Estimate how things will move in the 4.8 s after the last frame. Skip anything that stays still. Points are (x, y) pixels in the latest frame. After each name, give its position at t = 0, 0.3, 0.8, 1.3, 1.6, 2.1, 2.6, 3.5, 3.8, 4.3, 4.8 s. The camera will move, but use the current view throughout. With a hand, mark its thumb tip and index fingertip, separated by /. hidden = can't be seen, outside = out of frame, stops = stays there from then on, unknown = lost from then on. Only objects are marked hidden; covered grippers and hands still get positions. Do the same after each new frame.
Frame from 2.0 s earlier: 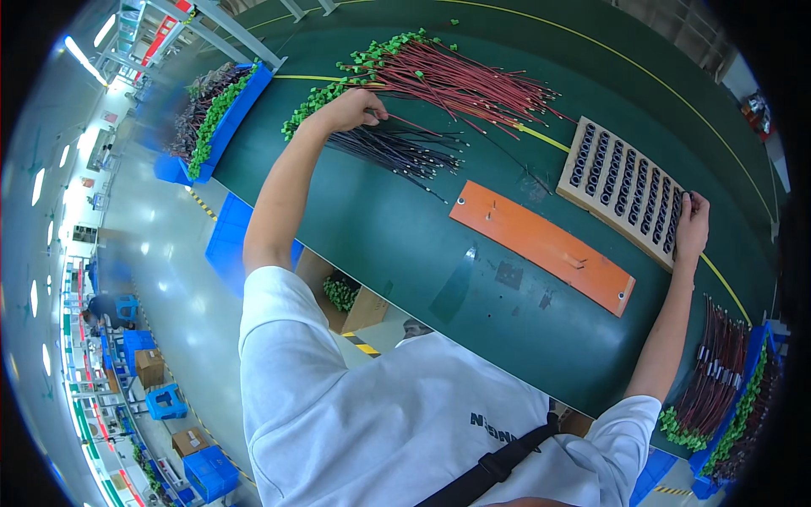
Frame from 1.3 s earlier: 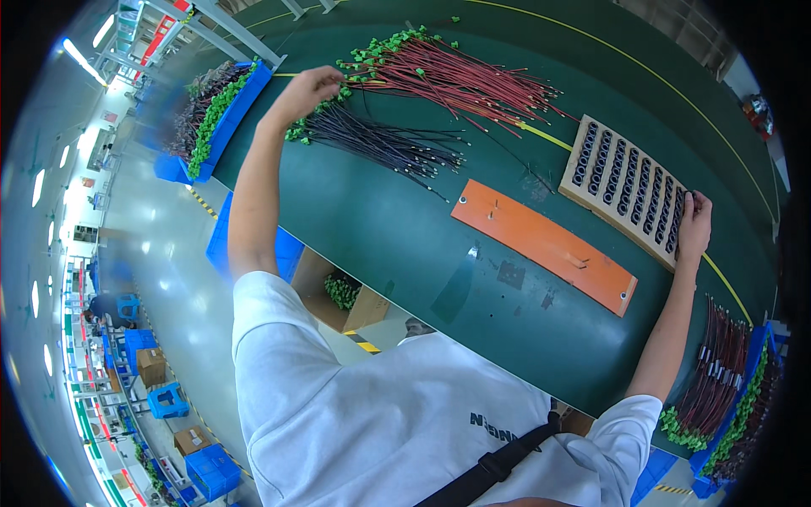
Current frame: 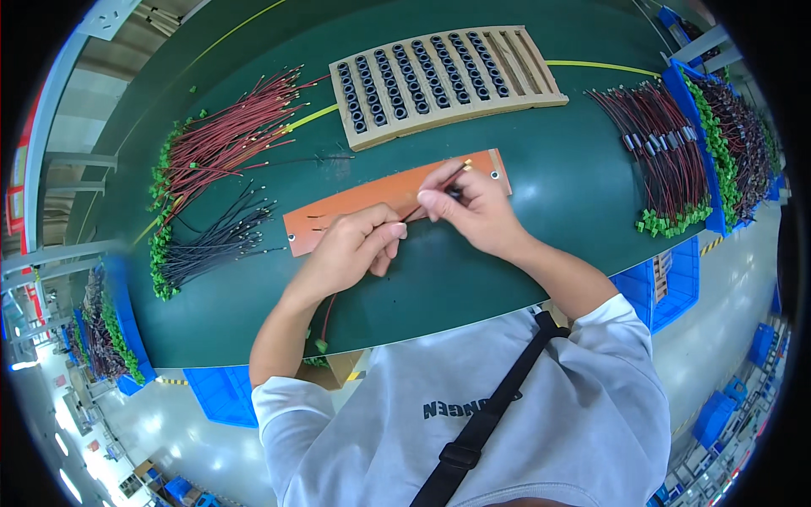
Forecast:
red and black wire pair with green connectors: (378, 237) (381, 234) (389, 228) (394, 222) (387, 213) (432, 200) (393, 185) (389, 191) stops
dark gray ferrite sleeve: (454, 191) (468, 173) (463, 157) (432, 194) (477, 150) (377, 229) (374, 191) (369, 199) stops
left hand: (399, 227)/(403, 238) (401, 220)/(411, 226) (402, 216)/(411, 230) (410, 214)/(421, 227) (383, 224)/(394, 233) (367, 248)/(369, 249) (307, 233)/(304, 216) (318, 223)/(306, 201) (319, 251)/(308, 229) (330, 236)/(315, 226) (328, 232)/(312, 226)
right hand: (423, 197)/(417, 200) (443, 174)/(433, 159) (476, 141)/(449, 130) (444, 174)/(418, 170) (480, 145)/(450, 141) (387, 212)/(367, 211) (378, 183)/(364, 182) (373, 193)/(363, 189) (374, 190)/(365, 188) (371, 204)/(360, 193) (372, 200)/(363, 197)

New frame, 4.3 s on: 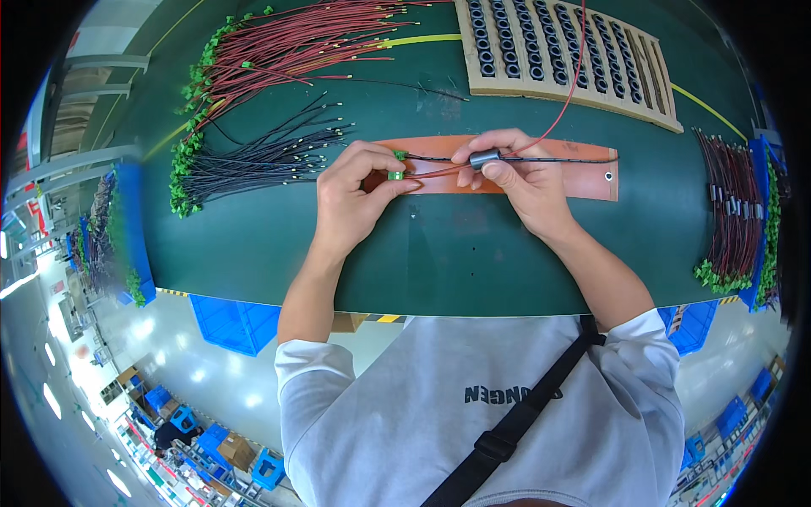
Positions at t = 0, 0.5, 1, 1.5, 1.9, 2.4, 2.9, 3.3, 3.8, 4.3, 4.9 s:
red and black wire pair with green connectors: (497, 157) (499, 156) (499, 155) (470, 153) (446, 156) (431, 147) (445, 107) (446, 100) (449, 106) (457, 115) (460, 112)
dark gray ferrite sleeve: (484, 158) (484, 158) (485, 161) (470, 158) (472, 171) (472, 167) (481, 163) (480, 162) (478, 162) (476, 162) (472, 152)
left hand: (411, 182)/(397, 166) (410, 177)/(393, 166) (409, 184)/(407, 145) (413, 181)/(427, 154) (394, 150)/(410, 116) (306, 134)/(310, 104) (407, 190)/(403, 185) (438, 170)/(433, 163) (441, 174)/(438, 167) (460, 195)/(458, 181) (460, 167)/(458, 161)
right hand: (485, 163)/(474, 147) (485, 159)/(472, 151) (487, 153)/(478, 154) (455, 167)/(458, 158) (459, 177)/(462, 169) (465, 167)/(466, 165) (480, 139)/(470, 156) (478, 138)/(468, 153) (478, 137)/(469, 154) (476, 139)/(467, 151) (486, 137)/(476, 139)

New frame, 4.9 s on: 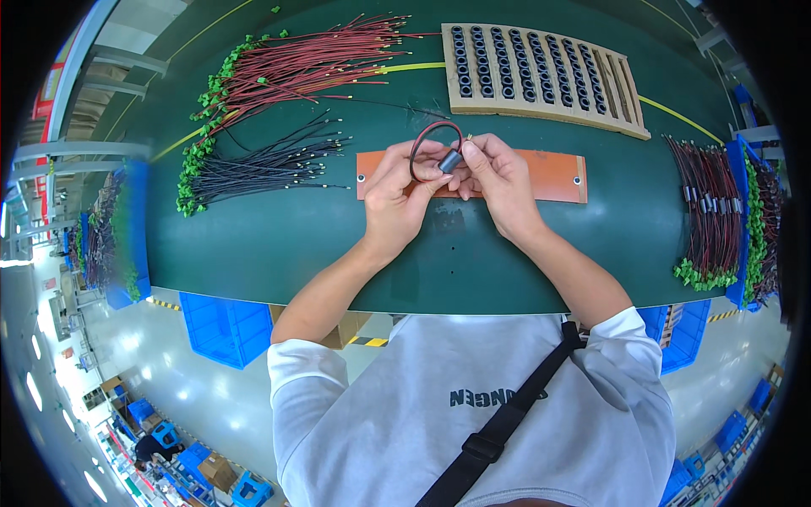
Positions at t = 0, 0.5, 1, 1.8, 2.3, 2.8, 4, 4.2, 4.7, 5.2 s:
red and black wire pair with green connectors: (440, 127) (466, 172) (471, 174) (472, 177) (471, 180) (474, 177) (480, 177) (479, 177) (492, 175) (497, 174)
dark gray ferrite sleeve: (450, 161) (468, 175) (468, 174) hidden hidden hidden (480, 176) (480, 177) (494, 176) (499, 175)
left hand: (440, 175)/(438, 169) (462, 179)/(469, 165) (500, 177)/(502, 178) (497, 175)/(503, 182) (496, 179)/(502, 185) (500, 177)/(504, 184) (472, 188)/(472, 173) (471, 187)/(471, 175) (490, 181)/(493, 154) (495, 182)/(499, 152)
right hand: (462, 147)/(454, 150) (535, 155)/(532, 152) (529, 163)/(522, 160) (523, 168)/(512, 171) (527, 163)/(513, 173) (526, 165)/(514, 170) (533, 175)/(543, 179) (524, 178)/(535, 183) (540, 178)/(553, 185) (564, 175)/(573, 186)

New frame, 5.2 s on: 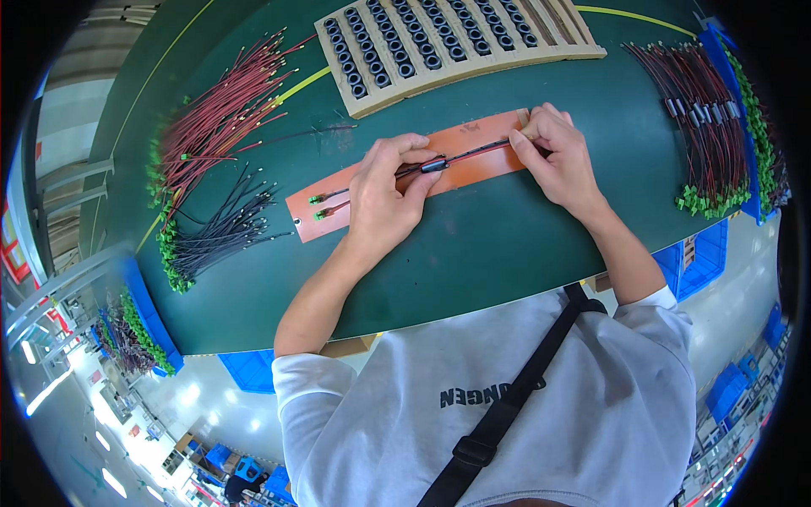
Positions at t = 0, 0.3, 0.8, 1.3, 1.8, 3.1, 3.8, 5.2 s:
dark gray ferrite sleeve: (433, 165) hidden hidden hidden (434, 164) (425, 172) (422, 177) (426, 165)
left hand: (433, 172)/(422, 140) (460, 149)/(465, 127) (491, 142)/(483, 156) (495, 140)/(489, 152) (436, 151)/(437, 133) (433, 183)/(436, 165) (423, 186)/(436, 158) (426, 179)/(429, 155)
right hand: (511, 136)/(526, 146) (514, 135)/(531, 147) (507, 135)/(525, 146) (503, 129)/(519, 140) (506, 123)/(525, 135) (491, 120)/(494, 124) (495, 114)/(499, 134) (465, 125)/(447, 129)

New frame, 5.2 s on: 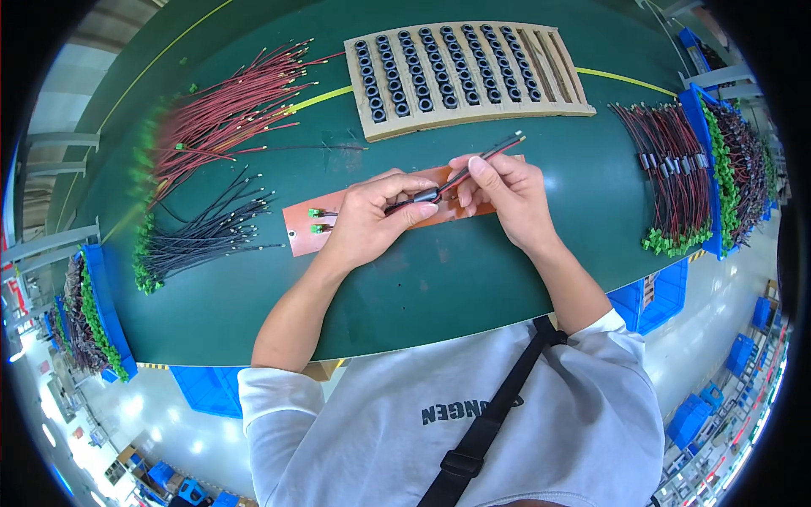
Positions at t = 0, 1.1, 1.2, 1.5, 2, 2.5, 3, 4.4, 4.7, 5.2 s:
red and black wire pair with green connectors: (426, 195) (427, 191) (427, 192) (427, 198) (426, 197) (426, 202) (425, 207) (698, 180) (695, 177) hidden
dark gray ferrite sleeve: (426, 195) (425, 192) (425, 192) (425, 198) (424, 197) (426, 202) (425, 207) (700, 177) (695, 175) hidden
left hand: (425, 209)/(430, 186) (428, 202)/(435, 182) (427, 203)/(434, 183) (428, 207)/(434, 187) (428, 209)/(435, 188) (431, 215)/(436, 190) (432, 219)/(437, 198) (463, 257)/(472, 236) (461, 256)/(468, 240) (451, 243)/(457, 232)
right hand: (471, 163)/(452, 164) (513, 146)/(485, 159) (513, 146)/(485, 159) (510, 145)/(484, 158) (481, 163)/(464, 168) (483, 164)/(470, 186) (487, 161)/(475, 182) (692, 174)/(697, 169) (690, 175)/(697, 171) (533, 98)/(547, 91)

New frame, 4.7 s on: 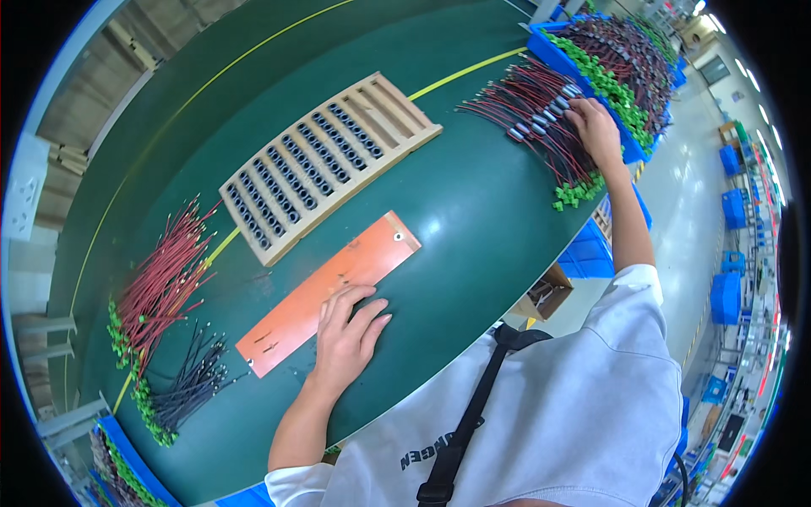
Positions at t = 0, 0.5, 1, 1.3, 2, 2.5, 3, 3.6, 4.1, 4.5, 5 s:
black wire with green connector: (228, 300) (228, 300) (213, 298) (192, 325) (158, 376) (146, 377) (83, 405) (317, 324) (316, 315) (319, 312) (331, 290)
red wire with green connector: hidden hidden hidden hidden (159, 368) (146, 371) (83, 400) (318, 330) (313, 329) (319, 321) (334, 287)
dark gray ferrite sleeve: hidden (385, 145) (377, 140) (381, 139) (381, 140) (400, 125) (402, 115) (359, 231) (362, 227) (344, 271) (391, 175)
left hand: (385, 320)/(381, 305) (366, 315)/(363, 305) (238, 303)/(235, 290) (163, 290)/(160, 277) (164, 371)/(157, 362) (153, 365)/(146, 355) (92, 396)/(83, 391) (331, 307)/(336, 300) (334, 293)/(347, 285) (339, 292)/(353, 285) (318, 316)/(335, 316)
right hand: (567, 110)/(572, 101) (380, 151)/(389, 137) (378, 145)/(384, 131) (379, 144)/(386, 130) (379, 142)/(387, 135) (398, 121)/(399, 116) (408, 106)/(405, 94) (371, 208)/(347, 233) (364, 206)/(351, 216) (341, 251)/(319, 255) (390, 151)/(361, 161)

